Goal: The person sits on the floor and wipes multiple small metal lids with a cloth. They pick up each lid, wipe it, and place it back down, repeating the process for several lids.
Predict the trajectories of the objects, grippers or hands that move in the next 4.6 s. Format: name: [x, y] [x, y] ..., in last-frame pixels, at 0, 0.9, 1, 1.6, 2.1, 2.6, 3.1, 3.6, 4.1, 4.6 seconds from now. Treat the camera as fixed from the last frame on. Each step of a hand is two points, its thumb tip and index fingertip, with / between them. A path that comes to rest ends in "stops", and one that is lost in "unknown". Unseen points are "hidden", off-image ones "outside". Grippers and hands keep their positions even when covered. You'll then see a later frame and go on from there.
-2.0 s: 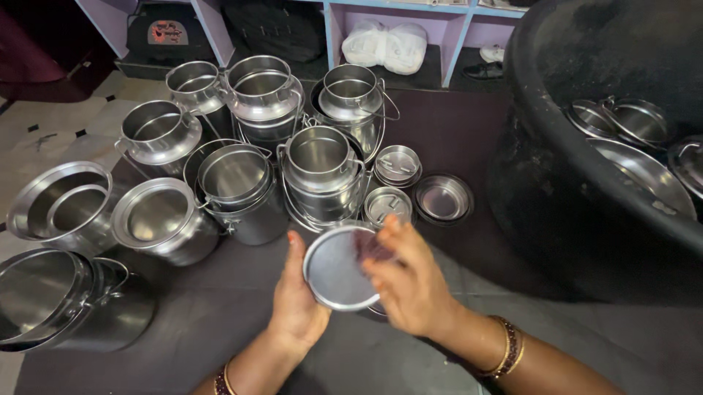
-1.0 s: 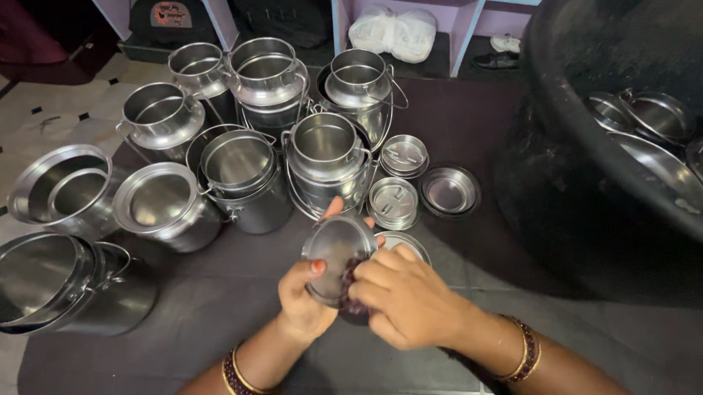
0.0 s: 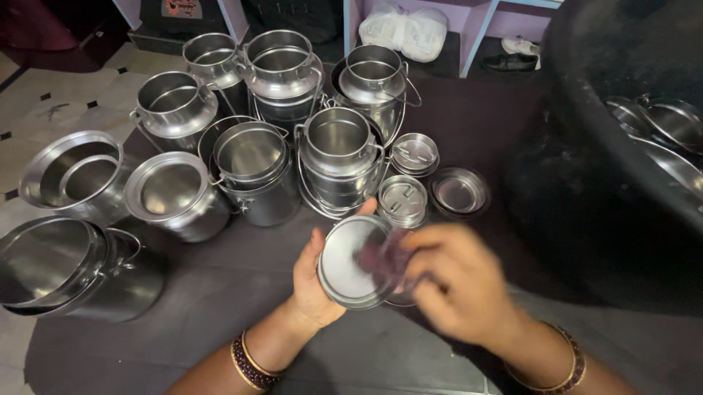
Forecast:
plain flat steel lid: [357, 261] [360, 261] [366, 259] [355, 261] [408, 278] [401, 276] [390, 286] [372, 236] [382, 264] [372, 250]
purple cloth: [384, 261] [368, 311] [367, 318] [367, 294] [427, 215] [398, 223] [381, 240] [341, 264] [418, 205] [362, 291]
left hand: [311, 227]/[372, 203] [343, 262]/[362, 205] [345, 265]/[369, 209] [313, 230]/[364, 201] [414, 310]/[415, 285] [407, 306]/[407, 282] [418, 314]/[396, 312] [319, 222]/[353, 232] [323, 236]/[370, 239] [358, 260]/[380, 217]
right hand: [416, 279]/[413, 273] [367, 320]/[371, 307] [366, 328]/[363, 313] [360, 317]/[364, 300] [417, 232]/[436, 227] [422, 234]/[415, 225] [400, 268]/[402, 244] [367, 310]/[347, 287] [426, 235]/[415, 213] [358, 324]/[357, 292]

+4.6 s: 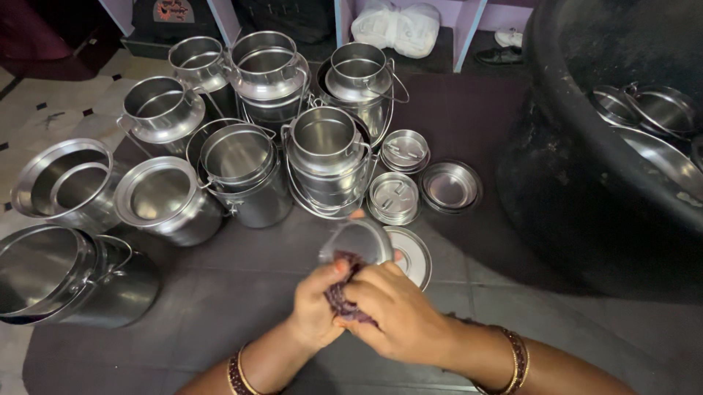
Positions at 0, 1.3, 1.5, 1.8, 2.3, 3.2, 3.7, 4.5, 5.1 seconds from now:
plain flat steel lid: [356, 252] [357, 269] [360, 263] [375, 255] [375, 245] [362, 273] [431, 247] hidden hidden
steel lid with ring center: [404, 257] [404, 257] [404, 257] [404, 257] [404, 257] [404, 257] [404, 257] [363, 264] [362, 260]
purple cloth: [347, 294] [380, 247] hidden hidden hidden [450, 260] [440, 241] [426, 216] [353, 224]
stack of shallow steel lids: [450, 187] [450, 187] [450, 187] [450, 187] [444, 191] [372, 244] [439, 235] [446, 193] [446, 193]
left hand: [341, 262]/[364, 219] [325, 259]/[369, 214] [326, 246]/[362, 211] [350, 241]/[352, 218] [339, 239]/[348, 211] [347, 251]/[349, 216] [400, 292]/[385, 229] [360, 261]/[357, 264] [365, 263]/[369, 236]
right hand: [344, 327]/[342, 295] [405, 265]/[398, 255] [444, 216]/[471, 220] [476, 219]/[469, 208] [433, 216]/[444, 211] [383, 297]/[385, 284] [434, 273]/[439, 263] [419, 207]/[424, 203] [370, 242]/[353, 225]

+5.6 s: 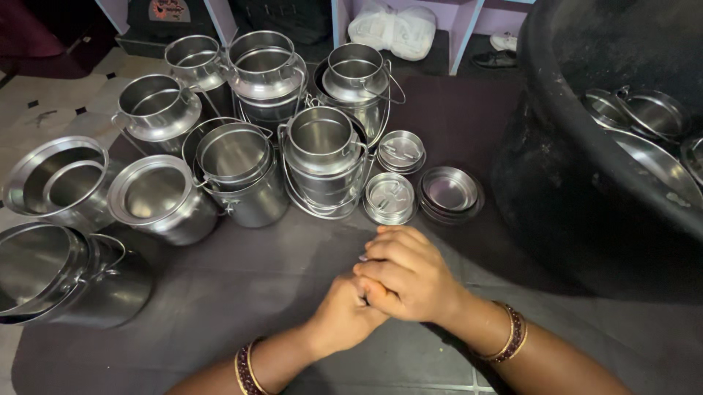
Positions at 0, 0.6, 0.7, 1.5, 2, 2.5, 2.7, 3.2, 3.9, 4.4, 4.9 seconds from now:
steel lid with ring center: [365, 280] [395, 268] [399, 272] [360, 253] [354, 245] [368, 250] [355, 254] [337, 255] [337, 260] [355, 268] [355, 269]
purple cloth: [385, 234] [423, 247] [435, 238] [402, 221] [380, 210] [407, 268] [354, 299] [371, 247] [346, 279] [337, 283] [348, 264]
left hand: [392, 304]/[395, 288] [398, 300]/[393, 281] [404, 318]/[386, 298] [367, 278]/[375, 263] [308, 234]/[343, 229] [336, 250]/[351, 228] [338, 255]/[353, 218] [311, 261]/[339, 201] [295, 250]/[351, 204] [313, 245]/[370, 215] [314, 237]/[367, 220]
right hand: [360, 283]/[360, 266] [418, 208]/[409, 219] [402, 226]/[411, 235] [369, 262]/[369, 226] [387, 245]/[386, 214] [373, 272]/[388, 259] [338, 317]/[344, 288] [371, 273]/[368, 240] [374, 316]/[341, 302] [355, 324]/[351, 307] [358, 319]/[357, 304]

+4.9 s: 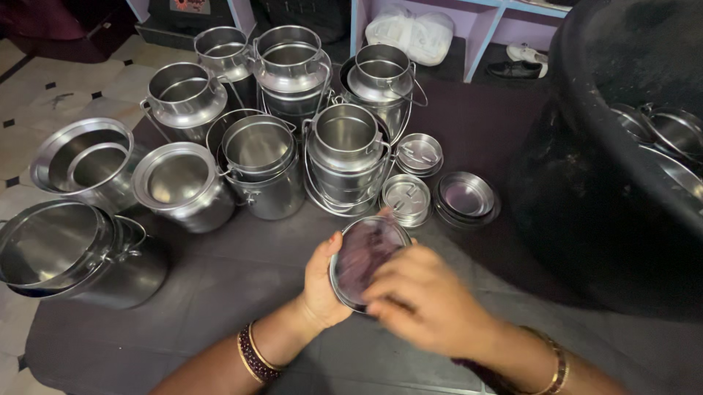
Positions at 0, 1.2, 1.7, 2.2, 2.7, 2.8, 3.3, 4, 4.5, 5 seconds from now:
steel lid with ring center: [371, 264] [367, 262] [376, 259] [365, 254] [363, 251] [367, 257] [371, 254] [417, 262] [385, 245] [385, 255]
purple cloth: [368, 258] [370, 288] [363, 292] [381, 274] [373, 287] [380, 278] [358, 287] [445, 206] [352, 278] [405, 217]
left hand: [334, 230]/[386, 216] [339, 241]/[379, 208] [339, 236]/[389, 221] [346, 240]/[373, 208] [334, 244]/[369, 203] [342, 248]/[375, 209] [334, 239]/[382, 211] [398, 286]/[398, 274] [330, 221]/[374, 233] [342, 224]/[374, 222]
right hand: [375, 313]/[375, 298] [367, 294]/[364, 283] [371, 317]/[364, 304] [384, 277]/[383, 263] [386, 275]/[381, 256] [403, 264]/[391, 241] [350, 344]/[356, 302] [462, 203]/[460, 215] [347, 341]/[351, 313] [394, 258]/[412, 238]

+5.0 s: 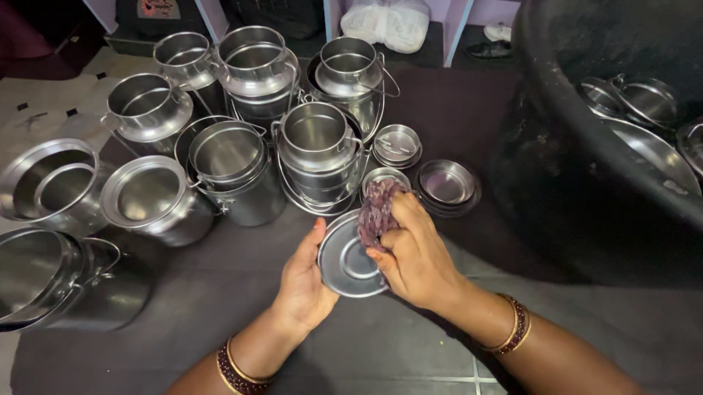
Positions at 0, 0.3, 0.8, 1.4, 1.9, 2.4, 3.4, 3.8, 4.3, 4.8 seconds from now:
steel lid with ring center: [358, 255] [375, 267] [384, 267] [388, 257] [384, 270] [384, 270] [384, 270] [384, 270] [383, 280] [443, 195]
purple cloth: [378, 214] [403, 221] [506, 273] [503, 214] [505, 242] [507, 275] hidden hidden hidden hidden
stack of shallow steel lids: [447, 185] [447, 185] [447, 185] [446, 190] [450, 200] [449, 200] [441, 209] [393, 253] [394, 269] [450, 187]
left hand: [317, 225]/[350, 221] [329, 232]/[361, 237] [380, 279]/[366, 278] [388, 304]/[387, 299] [385, 322]/[377, 307] [376, 274]/[366, 272] [362, 259]/[355, 254] [346, 254]/[344, 248] [357, 256]/[360, 249] [377, 272]/[381, 260]
right hand: [369, 256]/[386, 235] [410, 212]/[410, 205] [456, 191]/[455, 179] [435, 221]/[439, 203] [435, 227]/[441, 222] [440, 231]/[457, 231] [429, 239]/[438, 232] [390, 306]/[398, 290] [386, 315]/[396, 302] [447, 214]/[441, 206]

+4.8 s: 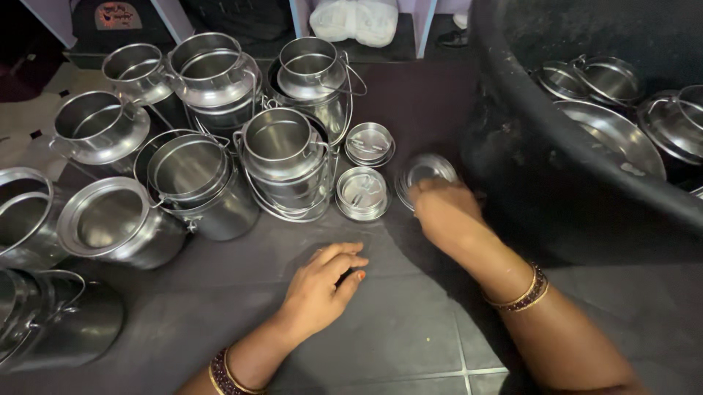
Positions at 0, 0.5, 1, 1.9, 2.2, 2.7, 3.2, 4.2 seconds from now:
stack of shallow steel lids: [427, 181] [418, 169] stops
steel lid with ring center: hidden hidden hidden [573, 179] [573, 179] [573, 179] [559, 184] [553, 198]
left hand: [359, 275]/[362, 263] [359, 275]/[362, 264] [352, 268]/[349, 252] [600, 296]/[588, 242] [591, 326]/[573, 277] [599, 305]/[600, 300] [601, 348]/[593, 304] [614, 358]/[607, 311]
right hand: [426, 208]/[421, 201] [428, 206]/[431, 186] [395, 262]/[393, 244] outside [583, 236]/[584, 230] [560, 199]/[553, 153] [542, 225]/[529, 158] [535, 212]/[543, 167]

